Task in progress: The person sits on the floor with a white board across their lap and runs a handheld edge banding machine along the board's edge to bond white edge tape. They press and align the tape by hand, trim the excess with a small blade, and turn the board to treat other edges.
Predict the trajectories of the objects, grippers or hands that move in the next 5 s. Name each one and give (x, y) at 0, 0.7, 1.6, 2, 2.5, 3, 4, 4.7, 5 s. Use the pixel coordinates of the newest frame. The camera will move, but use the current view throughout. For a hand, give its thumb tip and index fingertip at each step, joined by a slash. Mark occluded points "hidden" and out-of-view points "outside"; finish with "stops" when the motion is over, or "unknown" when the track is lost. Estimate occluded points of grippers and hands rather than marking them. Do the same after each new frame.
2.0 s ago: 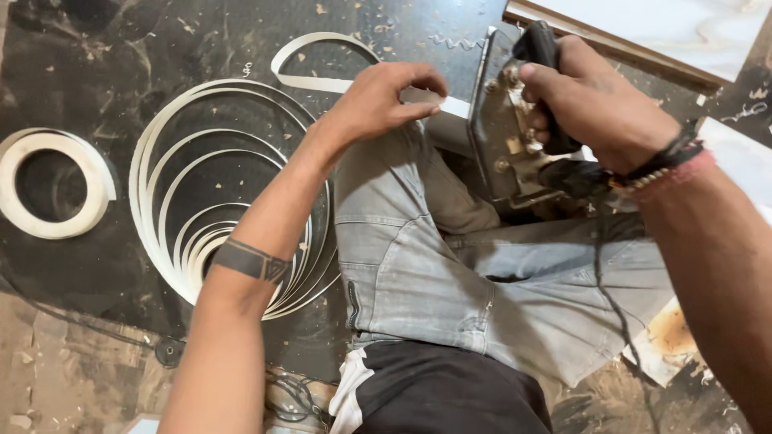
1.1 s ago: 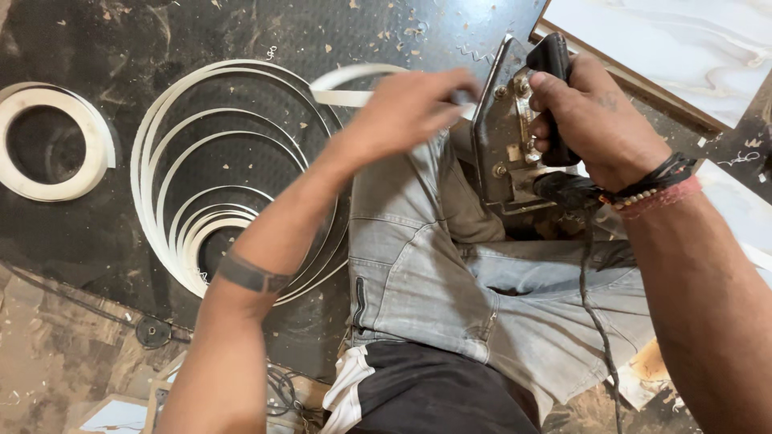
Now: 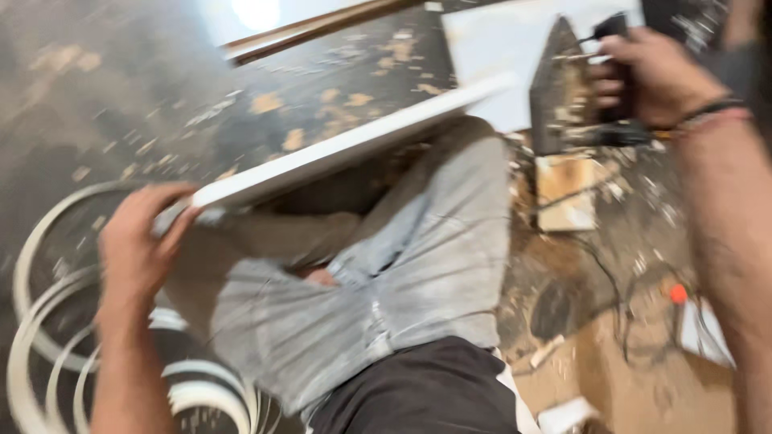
black-handled electric iron: (579, 90) (557, 177) stops
white marble-patterned board: (350, 151) (363, 136) (355, 143) (360, 138) (351, 137) (346, 137) (324, 138) (365, 138) (346, 134)
left hand: (196, 210)/(185, 189) (320, 164)/(301, 125) (383, 129)/(368, 119) (367, 138)/(341, 114) (205, 144)/(214, 161) (296, 125)/(305, 111) (229, 138)/(189, 99) (275, 113)/(257, 131) (217, 133)/(222, 140)
right hand: (596, 42)/(601, 45) (511, 92)/(533, 52) (486, 89)/(484, 73) (480, 37)/(481, 39) (240, 152)/(217, 103) (438, 69)/(428, 40) (304, 93)/(305, 98) (437, 50)/(462, 78) (232, 133)/(234, 135)

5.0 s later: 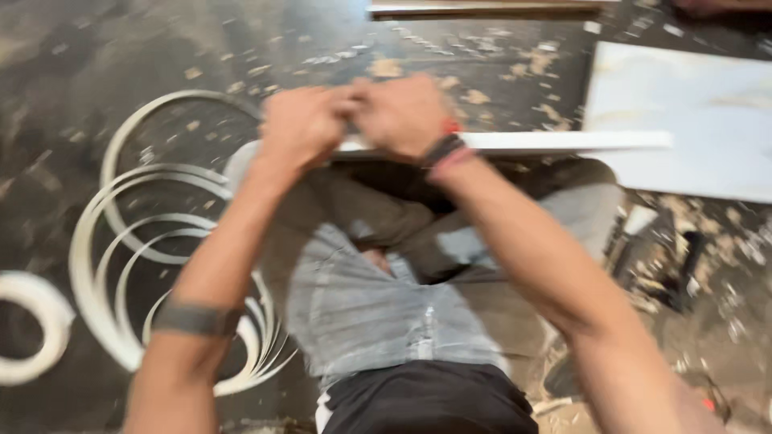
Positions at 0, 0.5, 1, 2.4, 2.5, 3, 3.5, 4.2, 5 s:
white marble-patterned board: (470, 145) (473, 149) (472, 151) (449, 154) (458, 153) (455, 151) (462, 144) (471, 144) (483, 141)
left hand: (351, 99)/(347, 105) (350, 101)/(336, 114) (349, 103)/(332, 116) (335, 105)/(334, 119) (335, 105)/(332, 118) (336, 101)/(331, 112) (344, 106)/(335, 106) (418, 133)/(411, 112) (585, 262)/(609, 212)
right hand: (365, 105)/(362, 105) (722, 20)/(628, 69) (664, 139)/(656, 145) (524, 109)/(523, 111) (622, 100)/(613, 110) (546, 202)/(551, 192) (482, 246)/(479, 240) (482, 285)/(479, 277) (581, 248)/(590, 229)

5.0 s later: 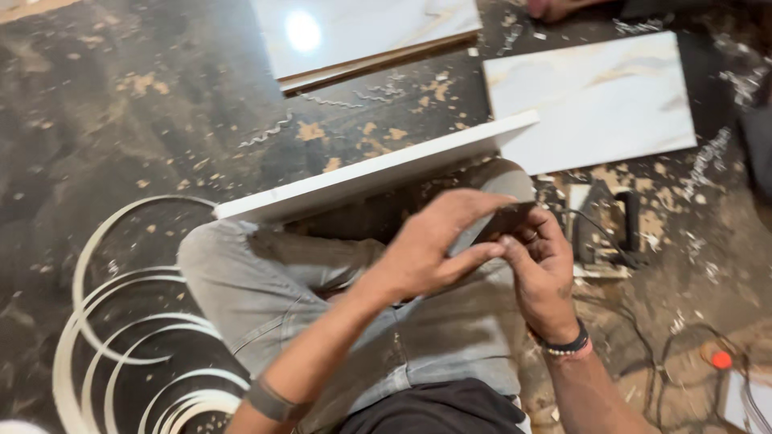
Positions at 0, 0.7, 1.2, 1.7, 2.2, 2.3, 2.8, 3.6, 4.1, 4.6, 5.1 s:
white marble-patterned board: (376, 172) (393, 159) (396, 178) (421, 173) (389, 187) (386, 185) (363, 187) (371, 185) (358, 189) (402, 184) (404, 171)
flat slotted metal blade: (509, 223) (226, 146) (251, 157) (395, 122) (405, 103) (407, 99) (409, 124) (424, 103) (291, 131) (453, 321) (473, 308)
left hand: (496, 251)/(501, 202) (307, 140)/(340, 122) (337, 176)/(368, 167) (473, 140)/(495, 137) (453, 104)/(460, 81) (401, 113)/(407, 92) (322, 154)/(305, 111) (276, 222)/(229, 198) (264, 220)/(172, 201) (298, 226)/(289, 210) (289, 219)/(259, 180)
right hand: (508, 240)/(510, 221) (553, 86)/(515, 88) (565, 118)/(521, 133) (560, 116)/(515, 135) (530, 128)/(531, 141) (544, 141)/(550, 158) (408, 120)/(394, 92) (368, 167)/(354, 165) (231, 187)/(227, 183) (448, 307)/(446, 297) (444, 154)/(414, 144)

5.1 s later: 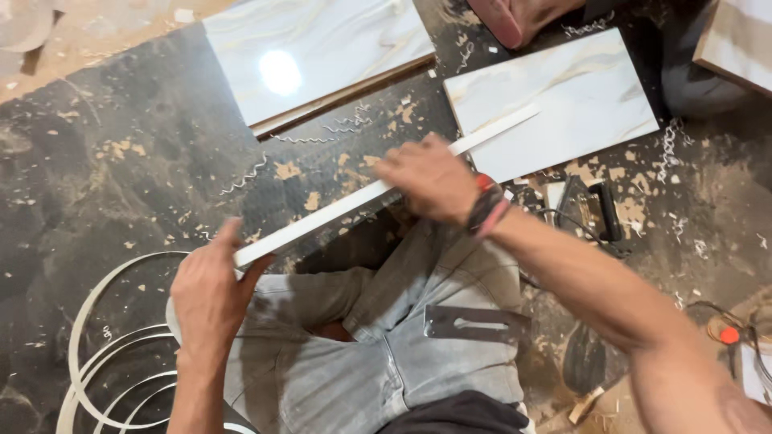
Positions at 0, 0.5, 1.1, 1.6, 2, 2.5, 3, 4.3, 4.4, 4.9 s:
white marble-patterned board: (380, 193) (554, 101) (563, 99) stops
white marble-patterned board: (320, 54) (320, 54) (320, 54) (317, 20) (322, 94) (233, 127) (321, 193) (328, 206) (330, 209) (322, 225)
curled strip of white edge tape: (90, 299) (90, 299) (90, 299) (90, 299) (90, 299) (90, 299) (92, 319) (322, 201) (328, 204) (313, 221)
left hand: (270, 257)/(236, 224) (306, 285)/(288, 256) (310, 294)/(299, 270) (309, 303)/(309, 279) (320, 291)/(316, 272) (292, 276)/(285, 255) (120, 416)/(111, 408) (220, 262)/(210, 236) (215, 265)/(204, 243) (407, 197)/(407, 171)
right hand: (411, 173)/(381, 167) (569, 129)/(563, 111) (416, 139)/(426, 137) (337, 131)/(328, 68) (363, 172)/(343, 126) (378, 164)/(357, 125) (409, 155)/(405, 134) (482, 133)/(477, 118) (486, 136)/(480, 121) (486, 149)/(483, 132)

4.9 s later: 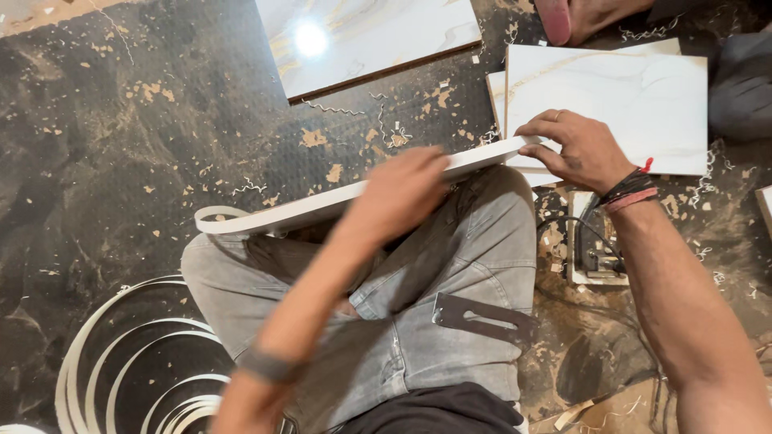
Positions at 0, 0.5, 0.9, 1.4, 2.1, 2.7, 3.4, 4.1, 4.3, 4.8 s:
black-handled electric iron: (603, 241) (603, 241) (609, 241) (605, 241) (598, 238) (601, 241) (608, 238) (601, 235) (624, 207) (576, 134)
white marble-patterned board: (356, 203) (372, 197) (373, 196) (361, 202) (352, 201) (350, 202) (358, 200) stops
curled strip of white edge tape: (332, 197) (329, 197) (329, 198) (315, 203) (304, 208) (303, 207) (324, 200) (321, 198) (335, 193) (348, 186)
left hand: (436, 187)/(440, 160) (478, 166)/(480, 158) (497, 158)/(497, 152) (497, 159)/(490, 154) (497, 159)/(487, 154) (497, 159)/(487, 154) (505, 158)/(493, 149) (495, 159)/(491, 151) (499, 157)/(496, 145) (494, 155)/(490, 142)
right hand: (522, 150)/(522, 131) (602, 151)/(605, 138) (627, 193)/(637, 195) (622, 199)/(616, 209) (622, 200)/(621, 208) (623, 200)/(623, 208) (616, 191)/(631, 199) (606, 182)/(632, 175) (632, 165)/(630, 172) (564, 84)/(583, 85)

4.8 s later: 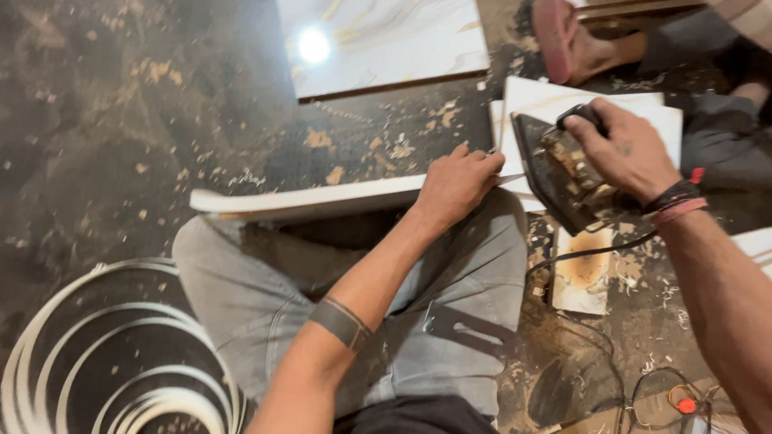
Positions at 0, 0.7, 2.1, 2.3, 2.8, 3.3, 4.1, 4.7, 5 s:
black-handled electric iron: (569, 169) (456, 170) (527, 158) (568, 160) (427, 177) (420, 179) (435, 175) (266, 182) (263, 182)
white marble-patterned board: (356, 203) (371, 201) (357, 201) (367, 208) (355, 196) (347, 204) (346, 199) (244, 214) (232, 214)
curled strip of white edge tape: (344, 192) (370, 187) (340, 192) (360, 185) (338, 188) (342, 193) (322, 191) (230, 196) (223, 197)
left hand: (494, 179)/(492, 166) (366, 197)/(356, 183) (279, 204)/(261, 191) (323, 204)/(310, 180) (259, 207)/(258, 194) (261, 209)/(257, 192) (251, 210)/(246, 196) (227, 190)/(230, 188) (219, 187)/(221, 186)
right hand: (566, 121)/(581, 125) (448, 123)/(469, 121) (527, 121)/(542, 114) (576, 118)/(596, 115) (410, 138)/(423, 133) (408, 148)/(415, 140) (418, 137)/(445, 123) (220, 146)/(258, 126) (220, 146)/(258, 130)

